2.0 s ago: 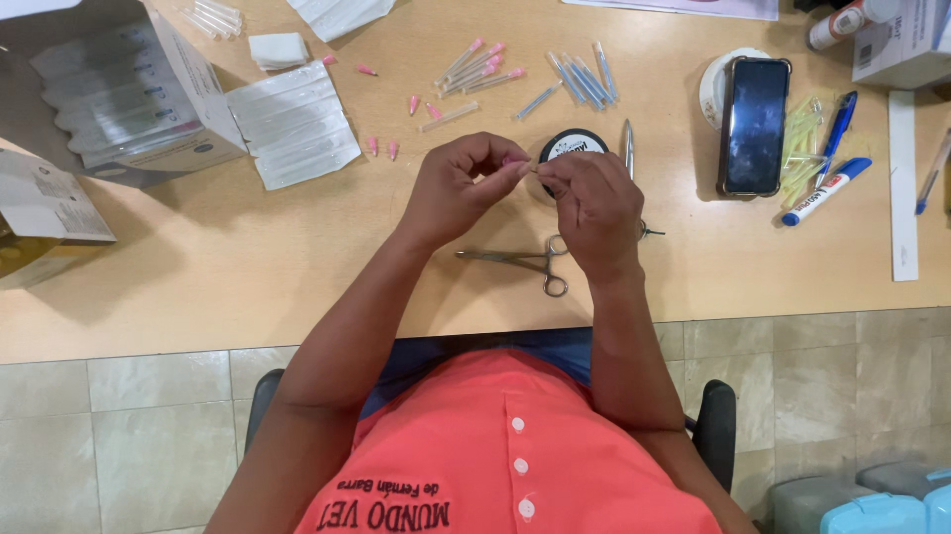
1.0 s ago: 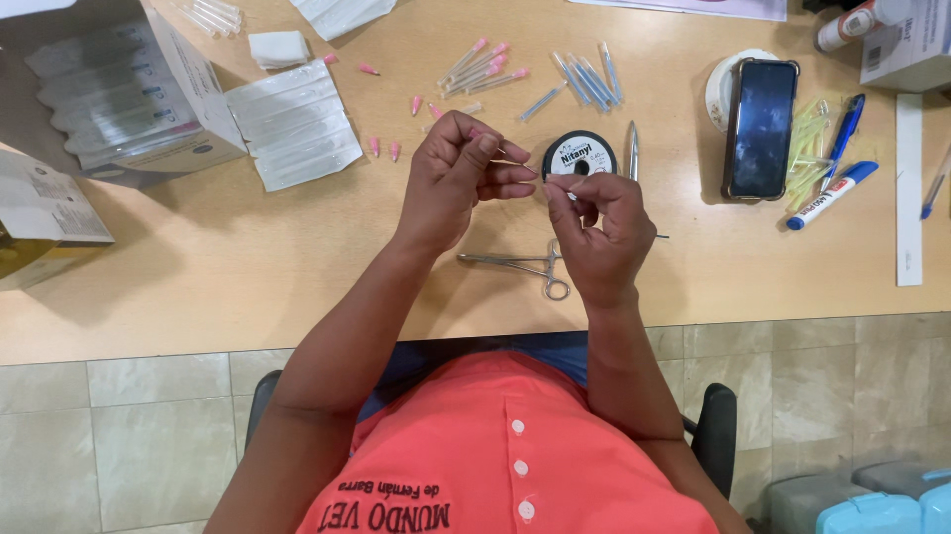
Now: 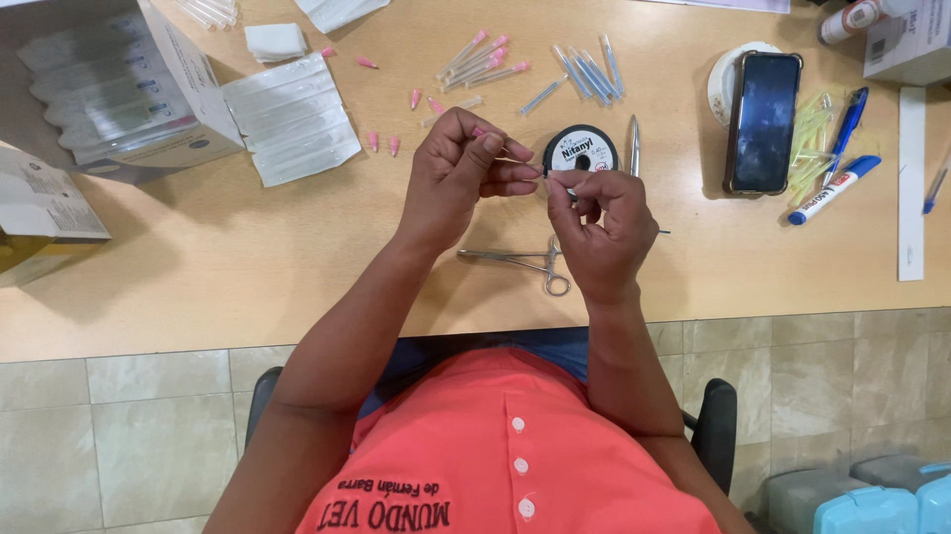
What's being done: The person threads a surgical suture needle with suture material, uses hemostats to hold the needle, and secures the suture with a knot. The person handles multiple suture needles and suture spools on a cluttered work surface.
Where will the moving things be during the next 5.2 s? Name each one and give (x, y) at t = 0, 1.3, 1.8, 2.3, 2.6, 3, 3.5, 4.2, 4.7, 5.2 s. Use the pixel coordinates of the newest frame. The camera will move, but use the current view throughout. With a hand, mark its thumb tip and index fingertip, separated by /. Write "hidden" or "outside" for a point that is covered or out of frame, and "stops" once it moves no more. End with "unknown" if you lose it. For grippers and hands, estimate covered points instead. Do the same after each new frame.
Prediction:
needle with pink hub: (502, 150) (505, 149) (505, 149) (502, 146) (506, 147) (511, 150) (519, 162) (518, 155) (517, 150) (515, 126)
left hand: (495, 132)/(496, 136) (492, 130)/(494, 134) (498, 133)/(499, 137) (495, 133)/(499, 137) (503, 138)/(506, 140) (506, 140)/(510, 140) (509, 143)/(513, 136) (519, 161)/(531, 150) (491, 126)/(494, 116) (485, 123)/(485, 114)
right hand: (557, 177)/(583, 194) (534, 186)/(579, 154) (552, 181)/(560, 173) (559, 191)/(579, 176) (545, 190)/(574, 170) (546, 192)/(572, 180) (558, 197)/(584, 186) (507, 151)/(510, 150) (508, 207)/(530, 184) (506, 357)/(508, 365)

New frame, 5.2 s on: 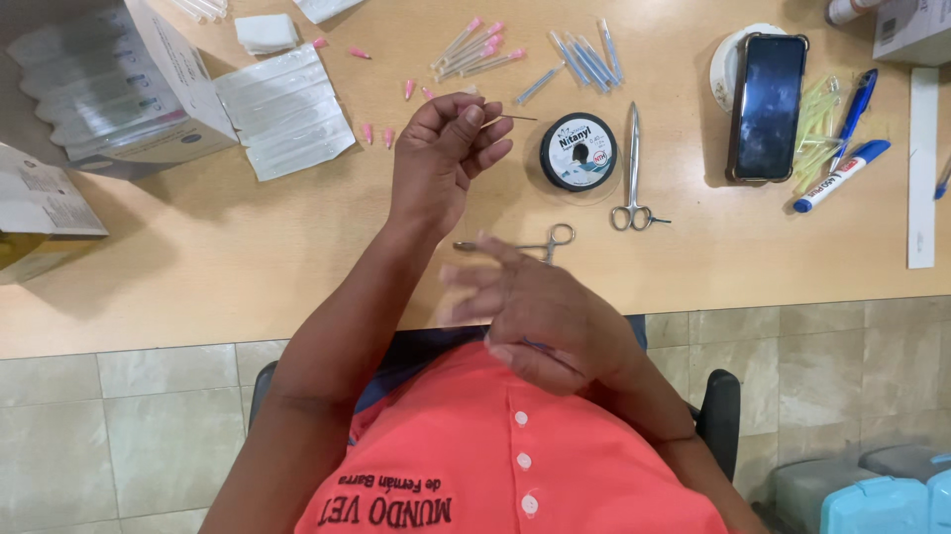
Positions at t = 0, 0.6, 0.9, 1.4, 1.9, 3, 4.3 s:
needle with pink hub: (508, 116) (517, 128) (521, 125) (522, 131) (522, 119) (530, 143) (517, 149)
thin nylon suture thread: hidden hidden hidden (529, 169) (475, 226) (523, 230) (502, 179)
left hand: (477, 113)/(478, 103) (498, 125)/(496, 115) (514, 146)/(507, 124) (517, 141)/(509, 129) (487, 117)/(489, 108) (504, 142)/(503, 130) (467, 169)/(483, 150)
right hand: (496, 350)/(499, 358) (466, 183)/(500, 163) (461, 159)/(491, 155) (491, 199)/(498, 192) (477, 261)/(475, 266) (531, 170)/(553, 136) (541, 145)/(542, 142)

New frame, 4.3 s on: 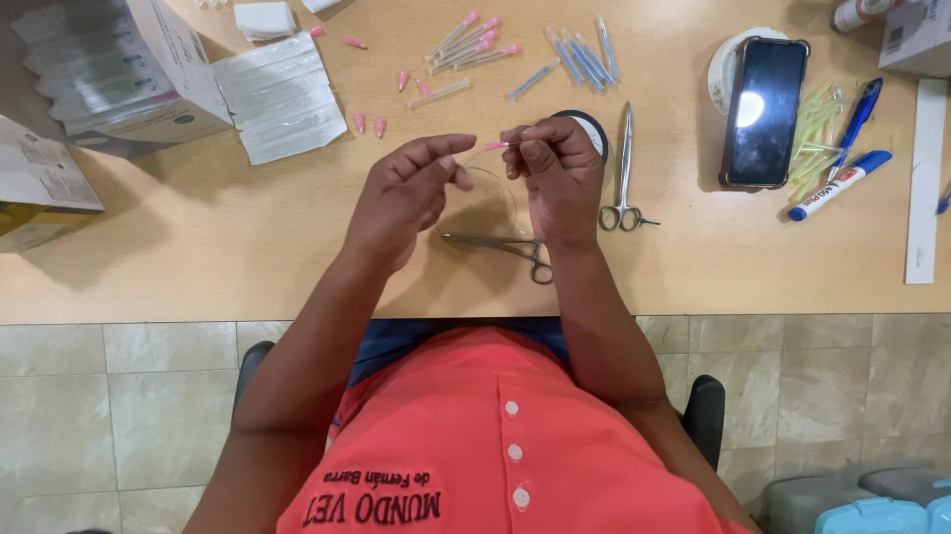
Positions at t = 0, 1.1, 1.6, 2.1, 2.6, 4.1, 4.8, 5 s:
needle with pink hub: (504, 144) (500, 150) (498, 153) (494, 153) (495, 156) (494, 159) (492, 133) (484, 130)
thin nylon suture thread: (487, 174) (485, 159) (431, 147) (440, 161) (424, 135) (379, 146) (450, 194) (453, 193)
left hand: (452, 161)/(469, 144) (499, 168)/(488, 137) (411, 149)/(416, 141) (459, 171)/(439, 122) (460, 162)/(460, 152) (495, 161)/(493, 150) (461, 151)/(463, 145) (458, 147)/(455, 140)
right hand: (527, 142)/(529, 139) (526, 146)/(527, 143) (524, 147)/(525, 146) (518, 148)/(521, 146) (519, 150)/(521, 148) (515, 153)/(518, 149) (550, 277)/(539, 235) (547, 275)/(544, 242)

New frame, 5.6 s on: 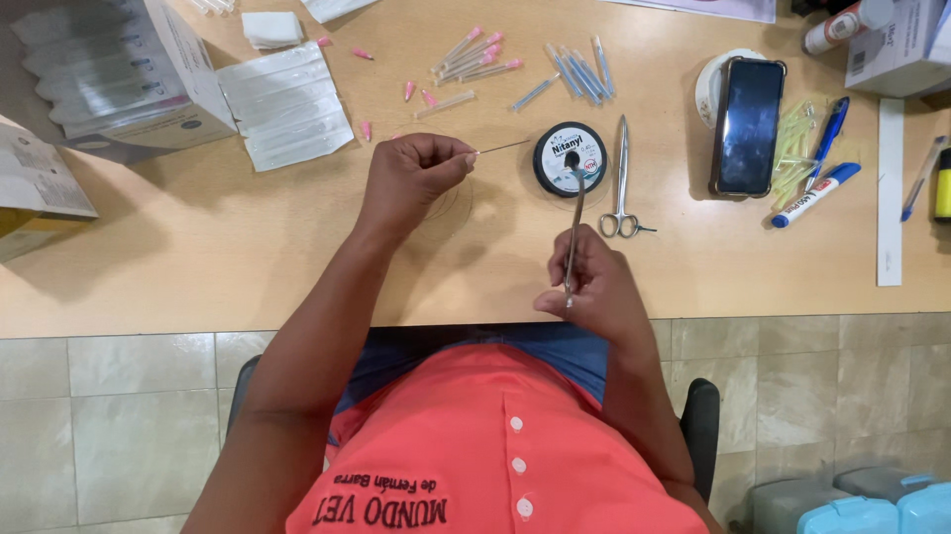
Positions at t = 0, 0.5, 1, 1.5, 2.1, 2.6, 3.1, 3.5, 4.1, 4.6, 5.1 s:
needle with pink hub: (498, 147) (506, 160) (511, 161) (508, 165) (510, 165) (508, 164) (508, 164) (511, 165) (507, 168) (516, 179) (516, 170)
thin nylon suture thread: (450, 200) (376, 162) stops
steel hemostat forceps: (574, 237) (505, 206) (502, 207) (500, 209) (502, 207) (496, 211) (497, 210) (498, 208) (496, 211) (505, 219) (504, 206)
left hand: (469, 164)/(466, 156) (476, 177)/(475, 167) (485, 176)/(483, 166) (481, 176)/(480, 171) (487, 173)/(484, 169) (478, 172)/(477, 173) (481, 171)/(480, 171) (484, 171)/(486, 168) (477, 166)/(487, 170) (489, 182)/(497, 182) (492, 169)/(490, 172)
right hand: (530, 306)/(555, 261) (482, 253)/(494, 254) (478, 258)/(493, 260) (476, 259)/(492, 260) (478, 254)/(491, 258) (475, 259)/(489, 261) (475, 258)/(489, 261) (472, 255)/(487, 261) (475, 244)/(487, 260) (487, 264)/(492, 285) (490, 238)/(509, 246)

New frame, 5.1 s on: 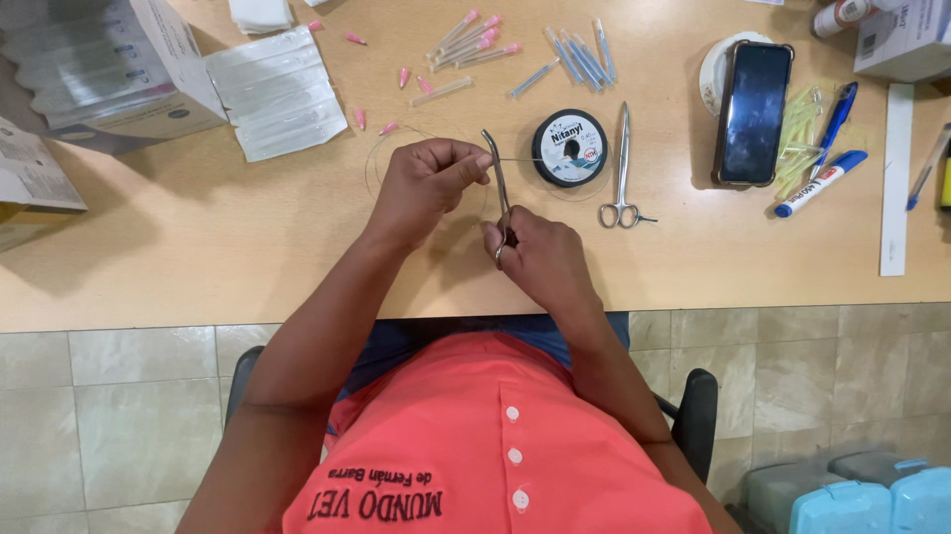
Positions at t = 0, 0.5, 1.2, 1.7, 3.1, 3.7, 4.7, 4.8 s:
needle with pink hub: (514, 159) (510, 160) (495, 143) (514, 172) (494, 159) hidden hidden (507, 141)
thin nylon suture thread: (373, 151) (373, 152) (370, 152) (373, 145) (445, 129) (463, 114) (487, 150) (458, 125)
steel hemostat forceps: (502, 196) (501, 209) (554, 215) (520, 203) stops
left hand: (489, 159)/(487, 161) (487, 163)/(491, 164) (466, 143)/(470, 147) (485, 167)/(491, 174) (474, 153)/(476, 151) (470, 148)/(473, 143) stops
right hand: (487, 229)/(507, 237) (475, 253)/(496, 253) (556, 271)/(589, 212) (505, 203)/(519, 177) (506, 172)/(506, 178) (550, 148)/(547, 151) (546, 147)/(549, 152) (505, 163)/(507, 167)

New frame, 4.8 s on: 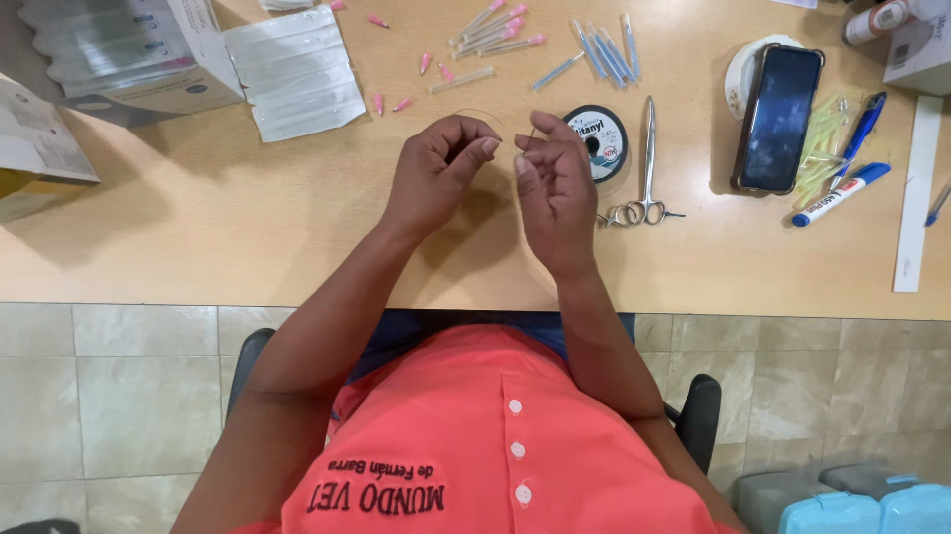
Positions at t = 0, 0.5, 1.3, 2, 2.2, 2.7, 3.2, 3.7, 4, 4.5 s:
needle with pink hub: (532, 133) (579, 121) (656, 101) (656, 103) (656, 104) hidden hidden hidden (551, 134) hidden
thin nylon suture thread: (483, 114) (481, 118) (524, 138) (514, 156) (529, 149) (516, 156) (524, 154) (507, 189) (496, 180) (509, 156)
left hand: (492, 137)/(497, 139) (498, 146)/(501, 147) (480, 125)/(483, 134) (501, 147)/(501, 154) (496, 146)/(498, 150) (467, 114)/(468, 117) (494, 146)/(497, 147) (455, 146)/(457, 139) (395, 132)/(405, 118) (495, 176)/(486, 169)
right hand: (529, 156)/(531, 160) (571, 143)/(575, 150) (615, 133)/(622, 138) (543, 148)/(547, 155) (617, 135)/(625, 138) (560, 144)/(570, 154) (572, 144)/(575, 150) (579, 146)/(576, 147) (554, 148)/(557, 145) (513, 157)/(518, 169)

